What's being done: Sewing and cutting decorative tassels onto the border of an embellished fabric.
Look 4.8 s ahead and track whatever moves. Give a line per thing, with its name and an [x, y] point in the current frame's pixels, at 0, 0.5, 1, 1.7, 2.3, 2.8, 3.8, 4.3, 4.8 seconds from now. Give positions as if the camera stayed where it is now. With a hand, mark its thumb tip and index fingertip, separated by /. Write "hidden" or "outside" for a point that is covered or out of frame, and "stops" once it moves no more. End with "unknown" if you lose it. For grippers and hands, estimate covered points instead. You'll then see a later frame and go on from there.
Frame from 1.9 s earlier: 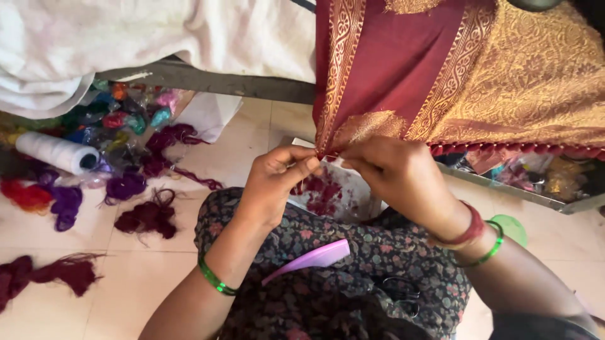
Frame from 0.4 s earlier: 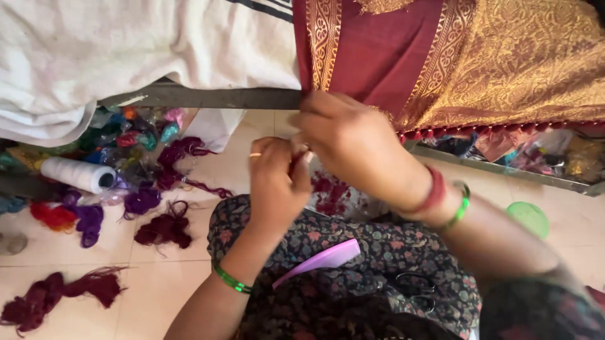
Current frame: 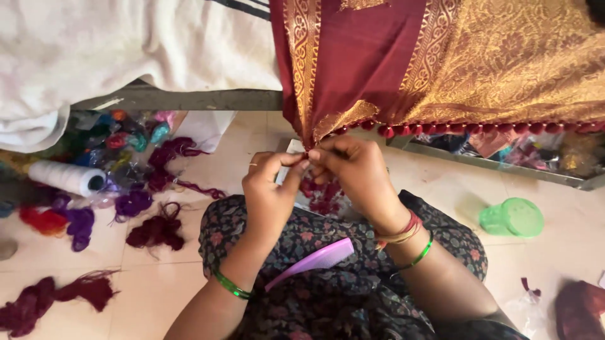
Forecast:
maroon and gold saree: [430, 64] [425, 67] [419, 67] [422, 69] stops
maroon thread bundle with needle: [307, 177] [300, 173] [304, 184] [305, 181] [312, 167] [314, 182] [316, 184] [314, 183] [322, 190]
left hand: [301, 163]/[294, 157] [300, 158]/[294, 155] [308, 165]/[304, 163] [300, 163]/[300, 162] [312, 181]/[311, 177] [290, 163]/[303, 144] [313, 160]/[314, 154] [306, 164]/[300, 164] [326, 173]/[320, 169]
right hand: [314, 154]/[312, 157] [313, 152]/[314, 156] [317, 157]/[322, 153] [313, 167]/[301, 150] [330, 138]/[328, 133] [328, 168]/[326, 166] [336, 157]/[330, 148] [324, 166]/[313, 151] [339, 171]/[339, 161]

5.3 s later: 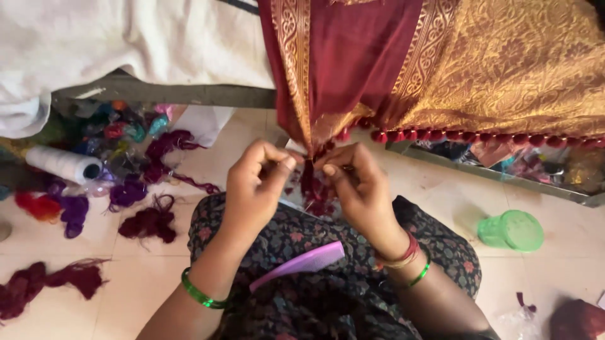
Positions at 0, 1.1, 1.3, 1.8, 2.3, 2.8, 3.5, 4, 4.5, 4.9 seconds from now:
maroon and gold saree: [423, 68] [422, 73] [419, 74] [428, 60] [444, 57] [456, 51] [405, 88] [405, 88] [405, 88] [421, 84]
black-handled scissors: hidden [427, 301] [411, 262] [377, 222] [405, 200] [358, 159] [372, 193] [362, 286] stops
maroon thread bundle with needle: [308, 178] [294, 178] [303, 179] [286, 188] [296, 168] [296, 162] [282, 193] [253, 265] [297, 201] [302, 195]
left hand: [291, 156]/[288, 159] [278, 150]/[274, 155] [279, 154]/[277, 159] [277, 147]/[272, 152] [306, 137]/[303, 144] [302, 143]/[310, 146] [286, 175]/[293, 182] [224, 290]/[233, 297] [248, 213]/[258, 213] [312, 148]/[312, 139]
right hand: [330, 166]/[330, 164] outside/[436, 325] [416, 314]/[416, 300] [381, 257]/[388, 251] [418, 250]/[441, 230] [378, 205]/[401, 174] [393, 231]/[405, 208] [341, 250]/[334, 244] [342, 196]/[334, 183] [391, 186]/[391, 183]

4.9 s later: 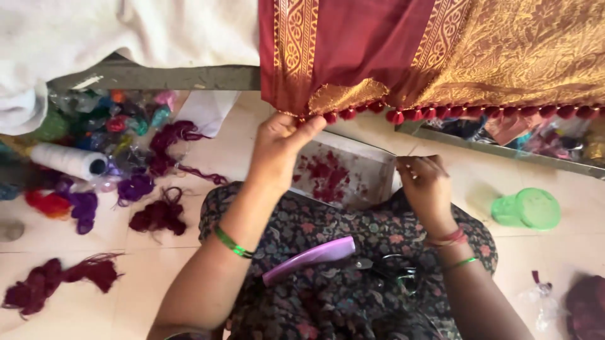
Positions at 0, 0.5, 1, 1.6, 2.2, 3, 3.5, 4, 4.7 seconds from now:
maroon and gold saree: [427, 55] [426, 42] [421, 50] [427, 46] [433, 49] [438, 48] [429, 49] [430, 54] [411, 46]
maroon thread bundle with needle: [307, 177] [315, 168] [293, 179] [288, 182] [296, 165] [317, 154] [418, 46] [394, 171] [282, 175]
left hand: [316, 126]/[316, 116] [287, 128]/[287, 115] [284, 148]/[286, 140] [287, 141]/[301, 137] [300, 141]/[312, 146] [303, 132]/[322, 127] [295, 127]/[310, 133] [286, 149]/[285, 137] [280, 143]/[292, 143]
right hand: [399, 164]/[399, 161] [341, 150]/[342, 146] [318, 155]/[311, 152] [302, 155]/[301, 157] [313, 146]/[316, 138] [355, 107]/[361, 108] unknown

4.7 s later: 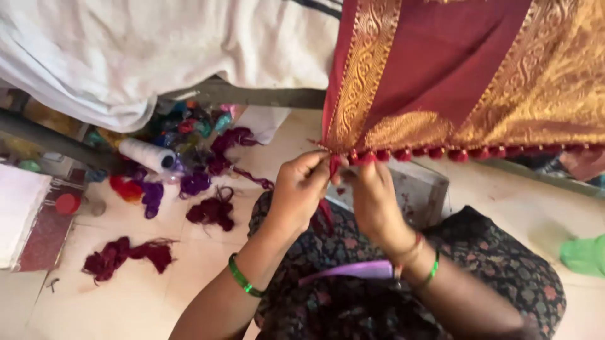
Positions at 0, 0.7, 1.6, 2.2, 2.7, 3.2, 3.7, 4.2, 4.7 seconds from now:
maroon and gold saree: [473, 74] [428, 141] [480, 80] [488, 79] [491, 79] [489, 83] [491, 88] [497, 76] [506, 74]
pink plastic comb: [350, 271] [350, 271] [425, 183] [411, 196] [405, 193] [372, 234] [328, 279] stops
maroon thread bundle with needle: [329, 194] [364, 177] [343, 154] [342, 171] [338, 184] [341, 178] [338, 198] [340, 184] [344, 195]
left hand: [330, 162]/[342, 163] [356, 159]/[361, 146] [349, 139]/[353, 145] [347, 145]/[354, 153] [349, 149]/[352, 157] [348, 151]/[357, 159] [343, 177]/[352, 187] [350, 167]/[356, 164] [350, 165]/[350, 149]
right hand: [369, 172]/[342, 167] [359, 190]/[367, 178] [391, 202]/[375, 180] [388, 199]/[370, 183] [387, 204]/[371, 184] [360, 256]/[344, 245] [361, 155]/[343, 152] [347, 178]/[345, 168] [358, 166]/[347, 166]

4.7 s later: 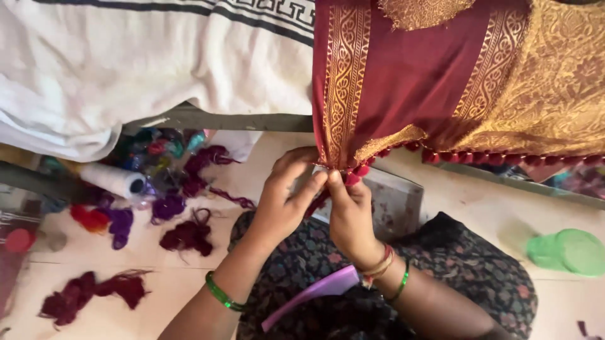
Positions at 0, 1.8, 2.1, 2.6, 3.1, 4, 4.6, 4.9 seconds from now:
maroon and gold saree: [461, 80] [483, 99] [451, 96] [433, 87] [428, 93] [428, 92] [444, 79] [438, 76]
maroon thread bundle with needle: [319, 201] hidden [313, 201] [325, 194] [322, 194] [321, 200] [295, 210] [293, 211]
left hand: [322, 171]/[322, 155] [311, 175]/[312, 179] [315, 168]/[319, 174] [320, 171]/[327, 173] [313, 170]/[321, 171] [321, 176]/[326, 182] [308, 178]/[318, 172] [301, 170]/[306, 161]
right hand: [332, 171]/[321, 172] [356, 204]/[348, 192] [369, 229]/[360, 224] [399, 213]/[391, 206] [353, 236]/[344, 203] [383, 229]/[370, 198] [295, 168]/[279, 165] [289, 143]/[281, 142]

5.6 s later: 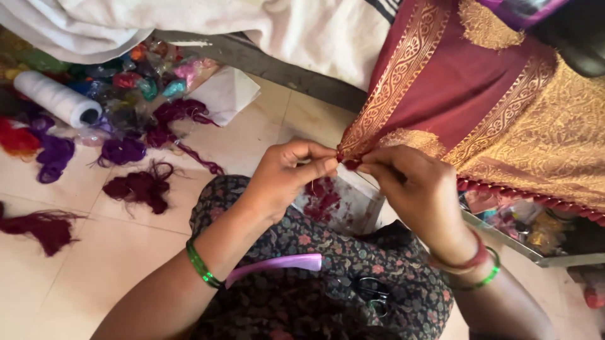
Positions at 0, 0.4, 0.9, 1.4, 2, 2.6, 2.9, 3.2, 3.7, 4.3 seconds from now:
maroon and gold saree: [496, 111] [515, 118] [510, 110] [514, 118] [502, 112] [486, 117] [486, 118] [485, 118] [490, 121] [488, 121]
maroon thread bundle with needle: [319, 191] [320, 189] [323, 185] [326, 183] [326, 188] [323, 188] [327, 177] [337, 188] stops
left hand: [330, 161]/[335, 158] [330, 162]/[330, 155] [336, 163]/[338, 164] [334, 164]/[330, 160] [339, 163]/[337, 157] [337, 170]/[328, 164] [326, 161]/[321, 156] [343, 172]/[339, 169] [337, 177]/[335, 173] [335, 180]/[334, 178]
right hand: [368, 170]/[367, 161] [342, 143]/[330, 133] [350, 170]/[355, 157] [348, 149]/[333, 140] [357, 160]/[353, 159] [344, 162]/[338, 159] [343, 162]/[339, 160] [350, 162]/[354, 160] [365, 176]/[362, 161] [357, 180]/[357, 166]

